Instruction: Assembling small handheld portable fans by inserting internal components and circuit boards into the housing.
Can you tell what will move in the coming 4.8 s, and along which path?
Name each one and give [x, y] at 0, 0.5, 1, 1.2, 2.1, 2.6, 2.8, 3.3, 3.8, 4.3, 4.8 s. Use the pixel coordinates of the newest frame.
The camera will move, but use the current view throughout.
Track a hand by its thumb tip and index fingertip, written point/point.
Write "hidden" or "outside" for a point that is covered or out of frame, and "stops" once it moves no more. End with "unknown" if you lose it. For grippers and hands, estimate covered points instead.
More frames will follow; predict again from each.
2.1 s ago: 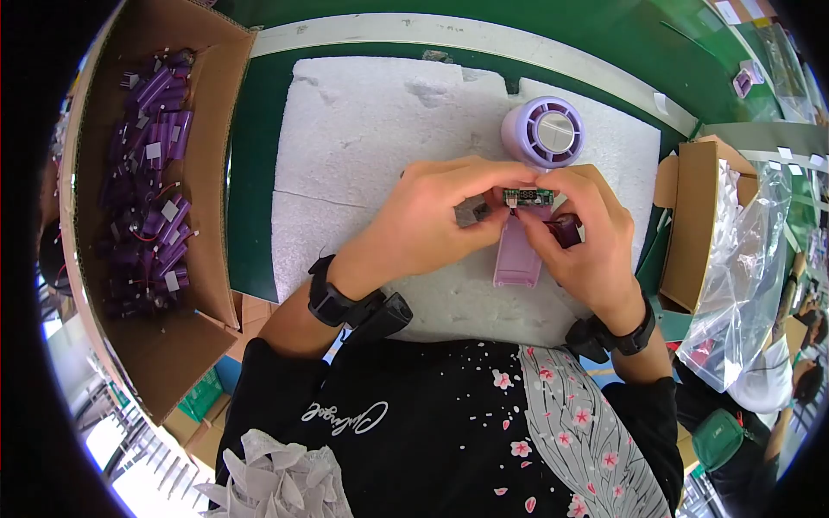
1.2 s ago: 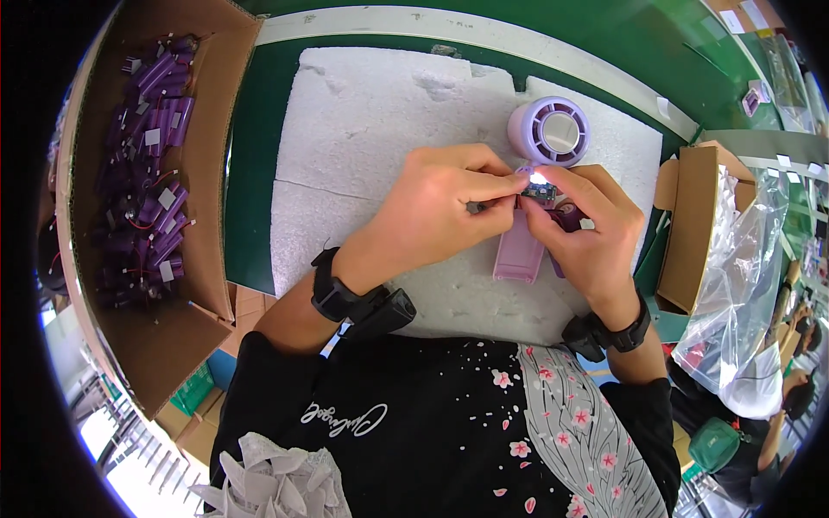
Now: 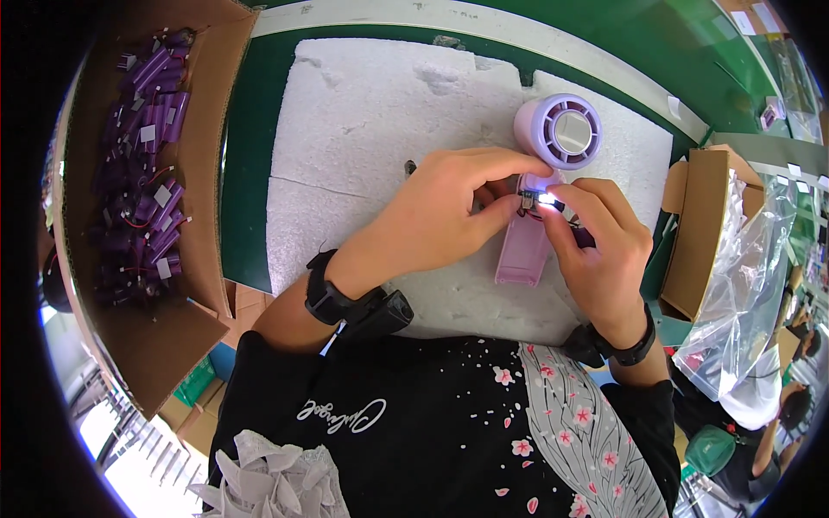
lilac handheld fan housing: [544, 176] [544, 176] [544, 175] [545, 177] [518, 149] stops
purple battery pack: [583, 236] [585, 235] [587, 232] [582, 240] [558, 226] [577, 233] [583, 238] [607, 201] [525, 265] [514, 242] [517, 233]
small green circuit board: [540, 198] [541, 196] [546, 202] [544, 199] [514, 173] [511, 169] [513, 166] [517, 174] [524, 176] [528, 175] [532, 175]
left hand: [507, 203]/[546, 172] [509, 200]/[545, 172] [506, 198]/[544, 187] [508, 200]/[550, 191] [493, 193]/[527, 165] [486, 186]/[520, 161] [488, 186]/[522, 155] [499, 190]/[523, 160] [503, 190]/[527, 161] [495, 188]/[525, 163] [497, 184]/[528, 162]
right hand: [546, 210]/[554, 194] [547, 209]/[558, 196] [548, 202]/[569, 196] [546, 210]/[570, 198] [552, 242]/[551, 207] [578, 287]/[551, 190] [594, 305]/[549, 179] [658, 248]/[557, 147] [519, 311]/[512, 228] [517, 280]/[518, 228] [522, 274]/[531, 236]

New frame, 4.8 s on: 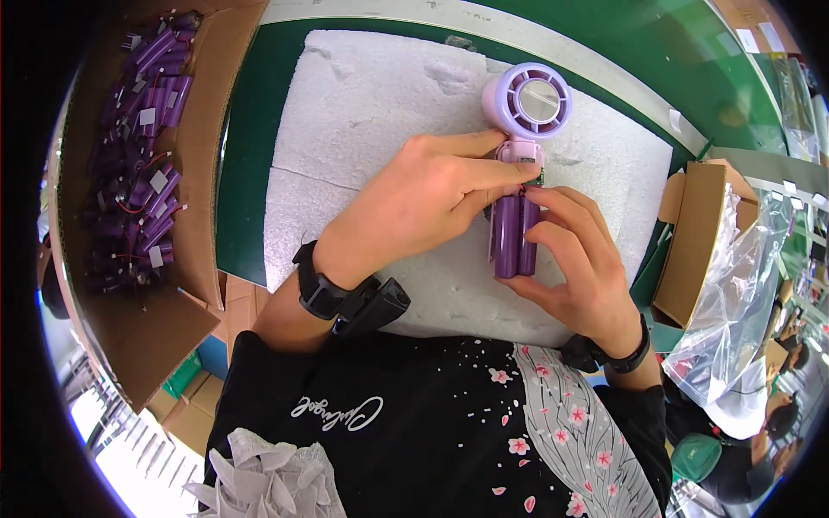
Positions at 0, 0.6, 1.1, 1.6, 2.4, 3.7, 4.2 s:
lilac handheld fan housing: [521, 153] [522, 160] [523, 166] [510, 166] [506, 189] hidden hidden
purple battery pack: [516, 234] [519, 228] [515, 226] [514, 219] [531, 225] [744, 115] [744, 115]
small green circuit board: [534, 179] [535, 177] [535, 175] [515, 175] [536, 185] hidden hidden
lilac handheld fan housing: hidden hidden hidden hidden outside [664, 137] [679, 169]
right hand: [518, 275]/[531, 238] [526, 272]/[527, 222] [523, 266]/[529, 231] [513, 251]/[529, 194] [529, 249]/[535, 208] [493, 175]/[497, 160] [492, 182]/[496, 176]

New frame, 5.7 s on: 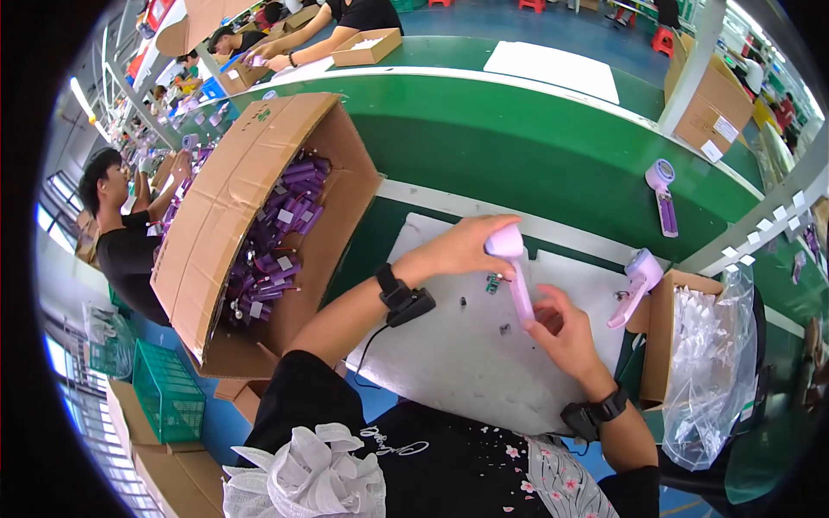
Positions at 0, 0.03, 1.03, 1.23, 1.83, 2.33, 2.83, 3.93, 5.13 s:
lilac handheld fan housing: [514, 268] [517, 269] [537, 301] stops
purple battery pack: hidden hidden [338, 177] [525, 326] [555, 338] [563, 343] [561, 341] [557, 341] [555, 346]
small green circuit board: [492, 284] [492, 284] [492, 284] [499, 292] [521, 318] [527, 321] [531, 320] [540, 308] [527, 320]
left hand: [512, 265]/[523, 221] [517, 268]/[528, 221] [345, 198]/[352, 197] [493, 330]/[501, 322] [518, 333]/[531, 310] [507, 327]/[519, 319] [518, 334]/[535, 317] [524, 320]/[534, 313] [524, 337]/[531, 319]
right hand: [533, 319]/[546, 280] [535, 321]/[548, 279] [541, 331]/[564, 287] [535, 325]/[554, 298] [535, 333]/[543, 321] [543, 335]/[550, 327] [541, 334]/[548, 323] [534, 336]/[543, 317] [534, 342]/[540, 320]

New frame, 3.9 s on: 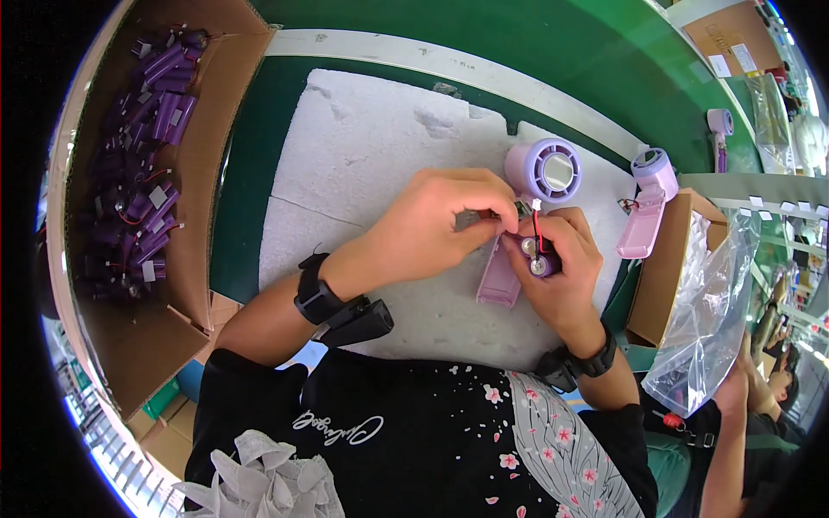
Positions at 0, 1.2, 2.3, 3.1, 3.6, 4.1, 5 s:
purple battery pack: [539, 258] [537, 264] [558, 264] [565, 260] [563, 260] [558, 264] [562, 256]
small green circuit board: [517, 211] [500, 229] [496, 226] [502, 216] [501, 219] [500, 217] [523, 229]
left hand: [496, 229]/[512, 223] [496, 252]/[507, 228] [496, 251]/[509, 236] [496, 245]/[515, 214] [493, 249]/[502, 216] [499, 248]/[503, 219] [499, 251]/[532, 224]
right hand: [506, 244]/[522, 225] [507, 252]/[518, 231] [520, 247]/[527, 237] [525, 250]/[524, 236] [523, 248]/[524, 237] [521, 251]/[525, 242] [523, 247]/[536, 212]

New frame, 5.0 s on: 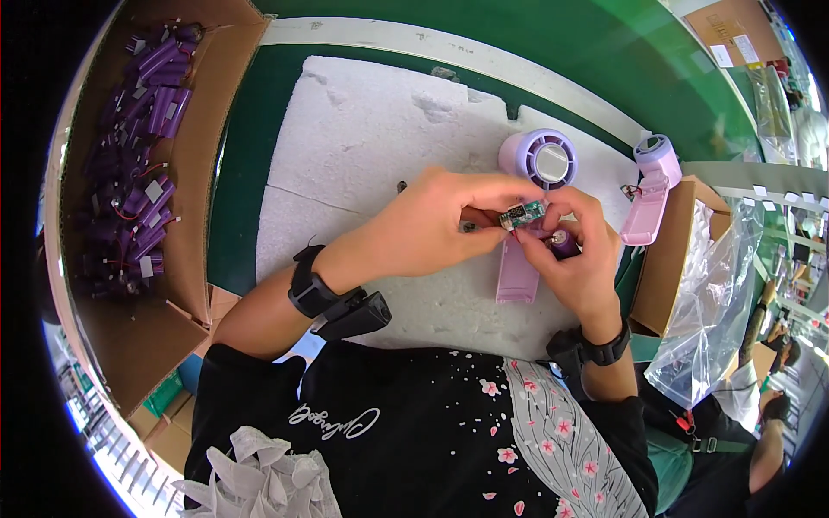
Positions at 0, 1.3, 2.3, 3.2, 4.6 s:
lilac handheld fan housing: [530, 206] [530, 206] [529, 209] [530, 209] [492, 156]
purple battery pack: [563, 242] [559, 240] [565, 248] [565, 252] [531, 215]
small green circuit board: [523, 215] [530, 217] [524, 226] [525, 223] [487, 175]
left hand: [500, 237]/[533, 210] [492, 222]/[515, 205] [496, 241]/[520, 208] [498, 229]/[520, 209] [468, 191]/[495, 169]
right hand: [523, 234]/[536, 198] [519, 229]/[531, 196] [533, 237]/[539, 215] [534, 235]/[541, 218] [548, 224]/[553, 206]

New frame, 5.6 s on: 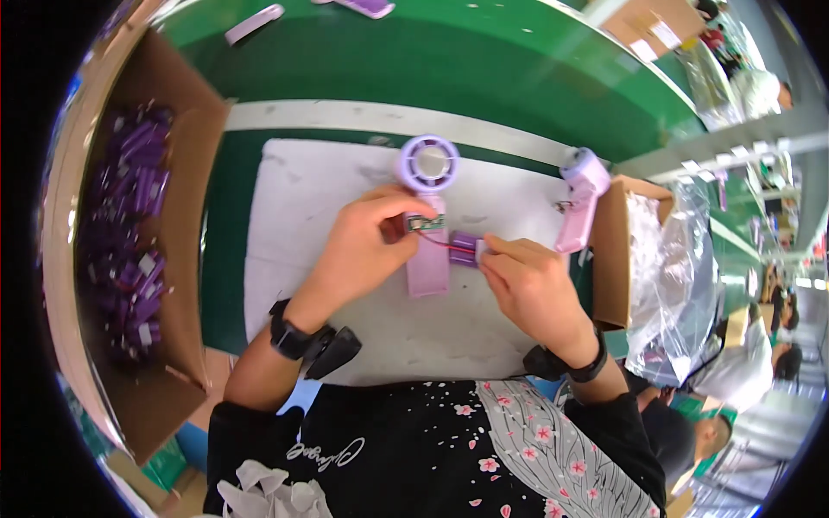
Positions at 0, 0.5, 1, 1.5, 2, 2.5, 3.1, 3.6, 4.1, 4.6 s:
lilac handheld fan housing: [427, 207] [410, 204] [420, 207] [433, 209] [439, 208] [441, 209] [446, 211] [449, 206] [450, 204] [460, 133]
purple battery pack: [471, 250] [461, 245] [472, 251] [481, 261] [479, 300] [467, 290] [457, 270] [450, 262] [452, 260] [459, 171]
small green circuit board: [425, 223] [409, 218] [415, 221] [431, 224] [440, 230] [451, 229] [454, 230] [446, 228] [451, 221] [461, 136]
small white tape backing: [482, 251] [471, 242] [663, 244] hidden hidden hidden hidden hidden hidden hidden
left hand: [409, 239]/[429, 217] [393, 234]/[411, 210] [400, 236]/[418, 211] [416, 238]/[435, 214] [432, 250]/[446, 217] [437, 245]/[452, 218] [435, 236]/[459, 214] [439, 259]/[459, 211] [442, 259]/[460, 207] [437, 219]/[447, 165]
right hand: [488, 270]/[493, 262] [481, 273]/[485, 264] [663, 244]/[667, 234] [481, 278]/[469, 217] [489, 351]/[456, 249] [473, 326]/[460, 255] [467, 307]/[464, 257] [455, 295]/[462, 249] [459, 294]/[454, 238] [463, 207]/[481, 159]

